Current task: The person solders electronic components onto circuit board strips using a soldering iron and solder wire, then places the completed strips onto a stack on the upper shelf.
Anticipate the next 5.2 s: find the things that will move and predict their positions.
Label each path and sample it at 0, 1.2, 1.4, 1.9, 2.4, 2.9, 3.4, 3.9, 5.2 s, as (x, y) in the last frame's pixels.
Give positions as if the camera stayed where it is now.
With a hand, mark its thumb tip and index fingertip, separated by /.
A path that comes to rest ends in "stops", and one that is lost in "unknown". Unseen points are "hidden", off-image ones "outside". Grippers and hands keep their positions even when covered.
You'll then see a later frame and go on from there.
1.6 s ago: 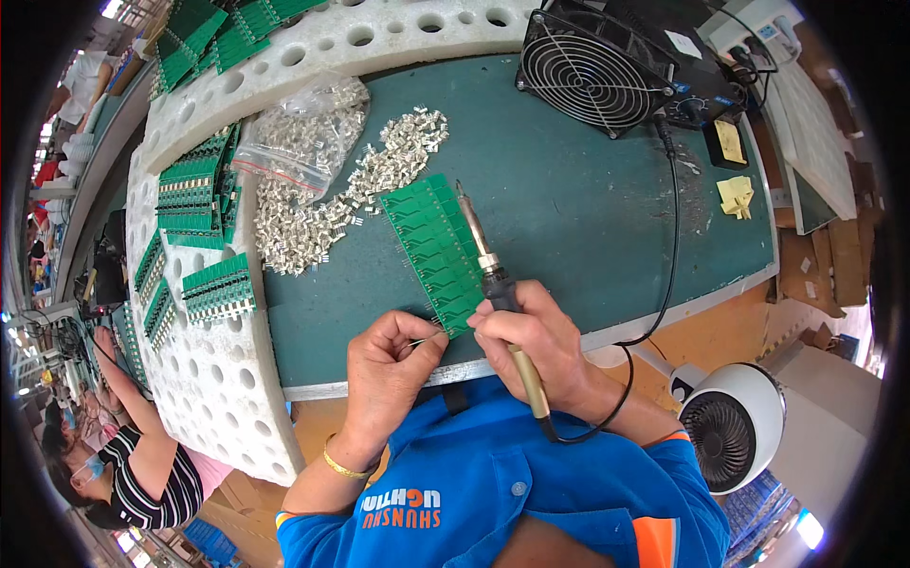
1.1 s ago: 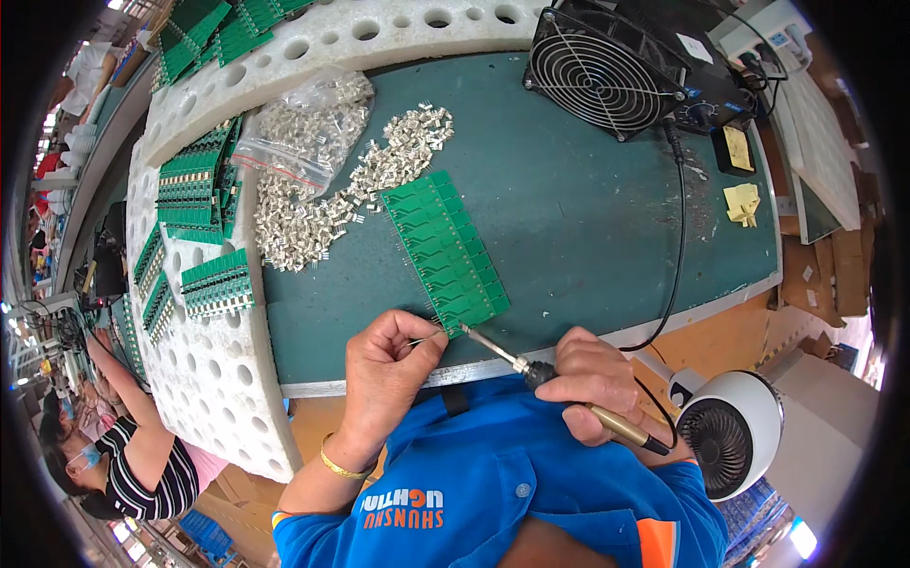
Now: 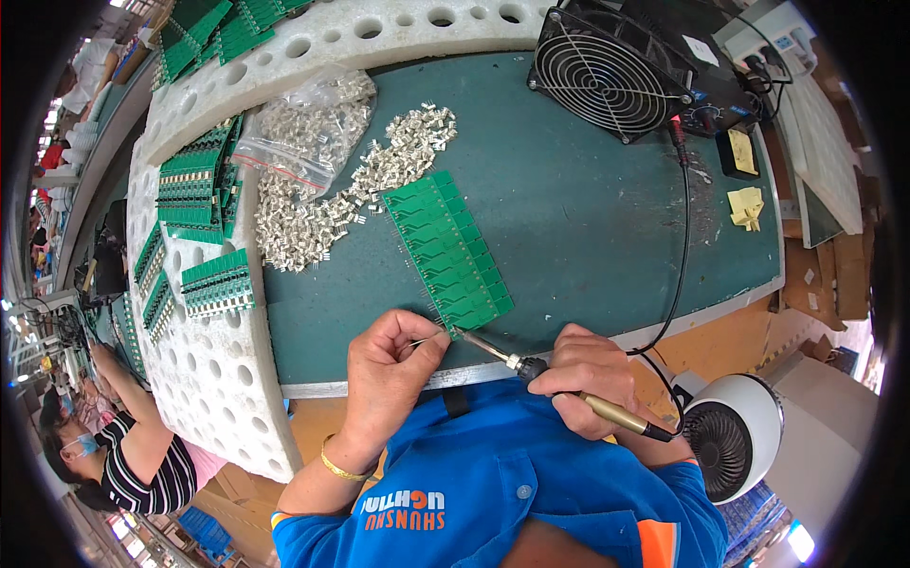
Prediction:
soldering iron with gold and black handle: (537, 372) (540, 377) (543, 374) (540, 370) (546, 367) (537, 366) (552, 359) (548, 372) (545, 359)
right hand: (554, 396)/(538, 385) (553, 401)/(540, 392) (557, 402)/(546, 389) (555, 398)/(543, 385) (560, 389)/(549, 381) (554, 387)/(541, 384) (566, 386)/(555, 372) (563, 399)/(555, 380) (568, 379)/(554, 380)

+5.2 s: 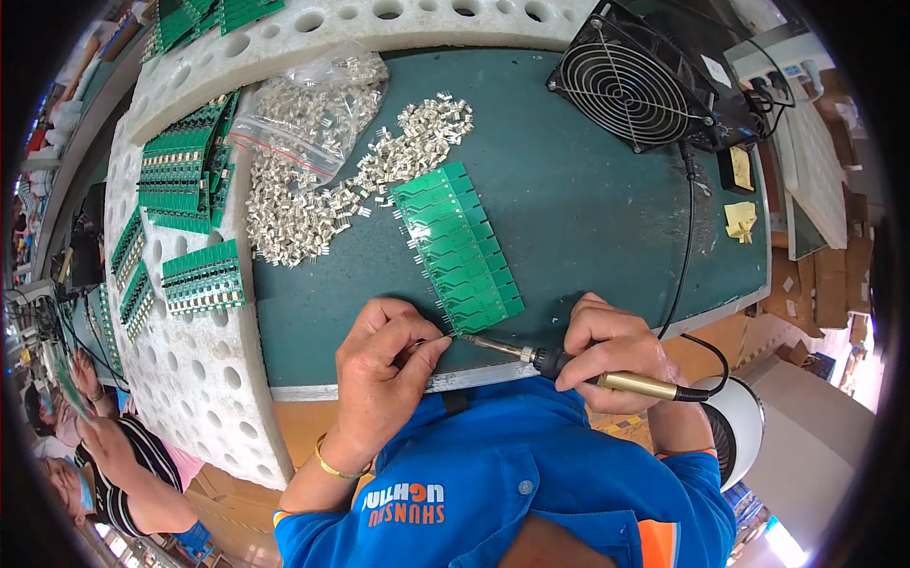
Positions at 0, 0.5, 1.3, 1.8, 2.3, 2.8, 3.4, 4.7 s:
soldering iron with gold and black handle: (552, 362) (549, 355) (560, 355) (569, 351) (560, 330) (523, 271) (584, 164) outside
thin silver solder wire: (434, 339) (434, 340) (430, 339) (414, 333) (401, 319) (409, 296) hidden (386, 295)
green circuit board strip: (456, 247) (456, 247) (456, 247) (456, 247) (456, 247) (461, 249) (454, 167) (441, 14)
left hand: (444, 345)/(435, 340) (443, 347)/(437, 341) (438, 345)/(430, 342) (428, 336)/(416, 337) (405, 318)/(396, 320) (417, 298)/(413, 296) (435, 248)/(435, 210) (370, 83)/(390, 48)
right hand: (572, 381)/(563, 383) (575, 377)/(561, 377) (582, 374)/(571, 376) (588, 374)/(583, 372) (577, 371)/(573, 348) (503, 331)/(509, 303) (513, 249)/(558, 197) (451, 135)/(512, 22)

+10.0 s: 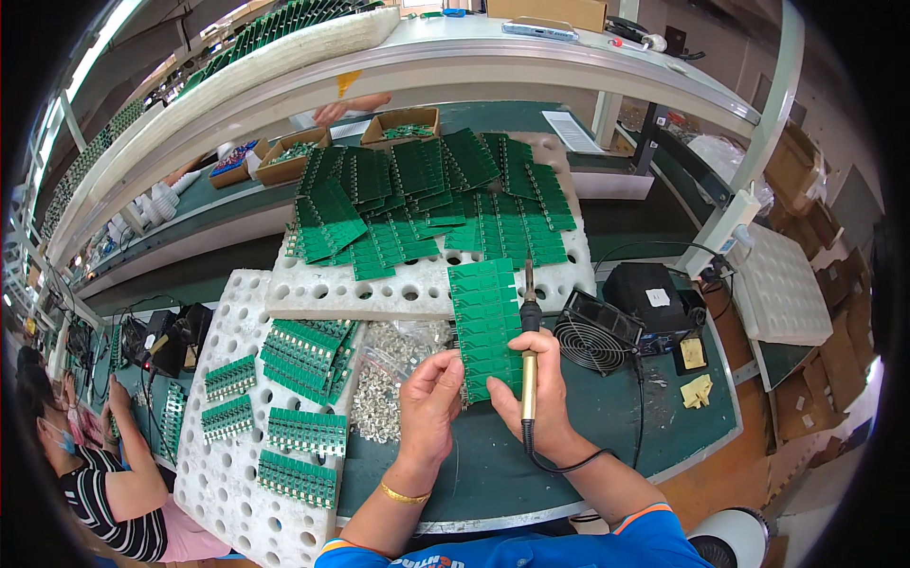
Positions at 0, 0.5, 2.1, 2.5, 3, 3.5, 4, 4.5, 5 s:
soldering iron with gold and black handle: (530, 318) (531, 319) (515, 330) (515, 332) (520, 339) (520, 345) (521, 342) (538, 324) (541, 308)
green circuit board strip: (485, 328) (486, 328) (468, 355) (466, 356) (466, 355) (463, 356) (461, 352) (482, 372) (503, 392)
left hand: (453, 359)/(465, 352) (458, 362)/(466, 352) (432, 357)/(431, 356) (432, 360)/(432, 357) (429, 355)/(429, 352) (429, 355)/(428, 350) (428, 351)/(429, 348) (448, 363)/(449, 362) (478, 378)/(479, 378)
right hand: (491, 385)/(513, 343) (492, 383)/(514, 343) (507, 392)/(508, 352) (506, 392)/(508, 354) (503, 394)/(504, 364) (496, 396)/(499, 373) (495, 392)/(499, 368) (492, 378)/(515, 346) (496, 364)/(523, 330)

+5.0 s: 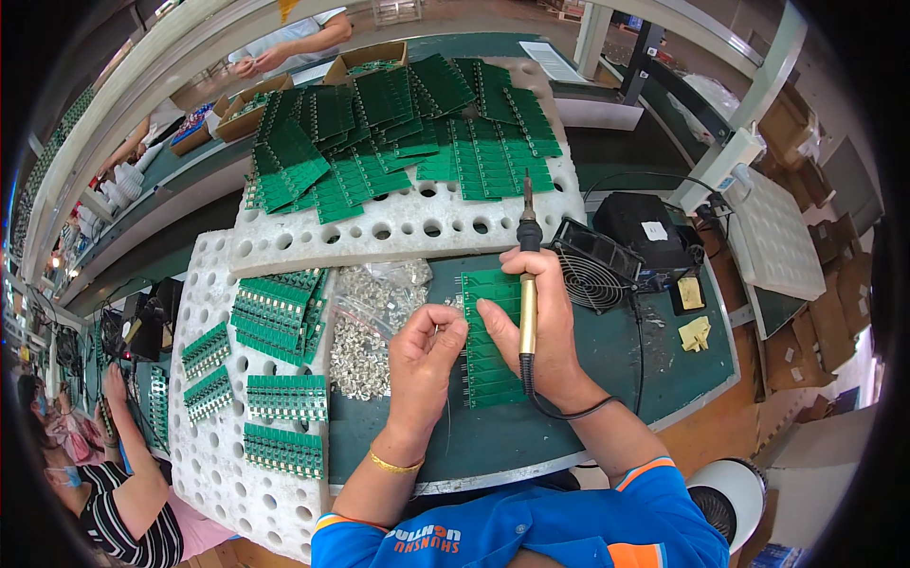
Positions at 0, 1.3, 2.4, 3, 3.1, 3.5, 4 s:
soldering iron with gold and black handle: (529, 240) (528, 264) (566, 300) (560, 304) (557, 304) (576, 295) (559, 303)
thin silver solder wire: (449, 422) (448, 424) (355, 425) (365, 396) (378, 370) (301, 436) (238, 486)
green circuit board strip: (492, 338) (478, 331) (357, 68) (410, 167) (422, 173) stops
left hand: (462, 323)/(463, 323) (451, 324)/(450, 318) (323, 81)/(317, 104) (371, 165)/(369, 162) (357, 181)/(359, 168) (248, 352)/(257, 334) (177, 416)/(182, 426)
right hand: (481, 306)/(511, 266) (481, 326)/(507, 293) (519, 357)/(546, 333) (516, 357)/(541, 334) (512, 362)/(539, 338) (539, 353)/(553, 328) (536, 355)/(546, 331)

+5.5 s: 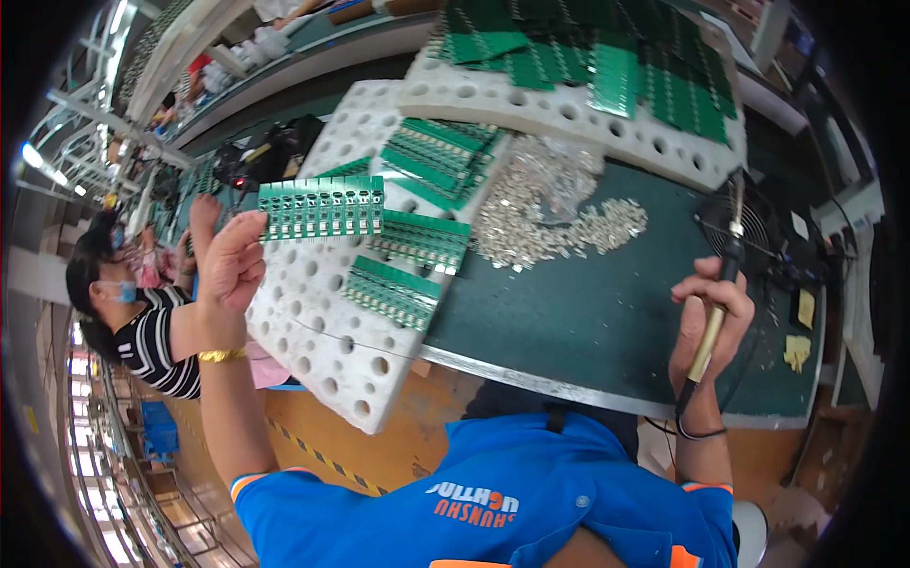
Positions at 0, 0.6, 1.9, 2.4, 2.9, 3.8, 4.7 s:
soldering iron with gold and black handle: (731, 260) (770, 321) (660, 337) (632, 337) (628, 338) (616, 337) (650, 293)
thin silver solder wire: (341, 338) (512, 371) hidden hidden hidden (583, 390) (550, 327)
green circuit board strip: (321, 207) (602, 275) (585, 331) (583, 327) (583, 324) stops
left hand: (261, 213)/(254, 217) (567, 275)/(560, 266) (567, 398)/(582, 386) (565, 392)/(576, 382) (564, 389)/(573, 380) (577, 396)/(577, 384) (528, 339)/(522, 339)
right hand: (689, 298)/(709, 279) (726, 353)/(749, 339) (610, 381)/(640, 360) (597, 379)/(616, 359) (598, 375)/(611, 358) (587, 375)/(606, 365) (625, 334)/(644, 319)

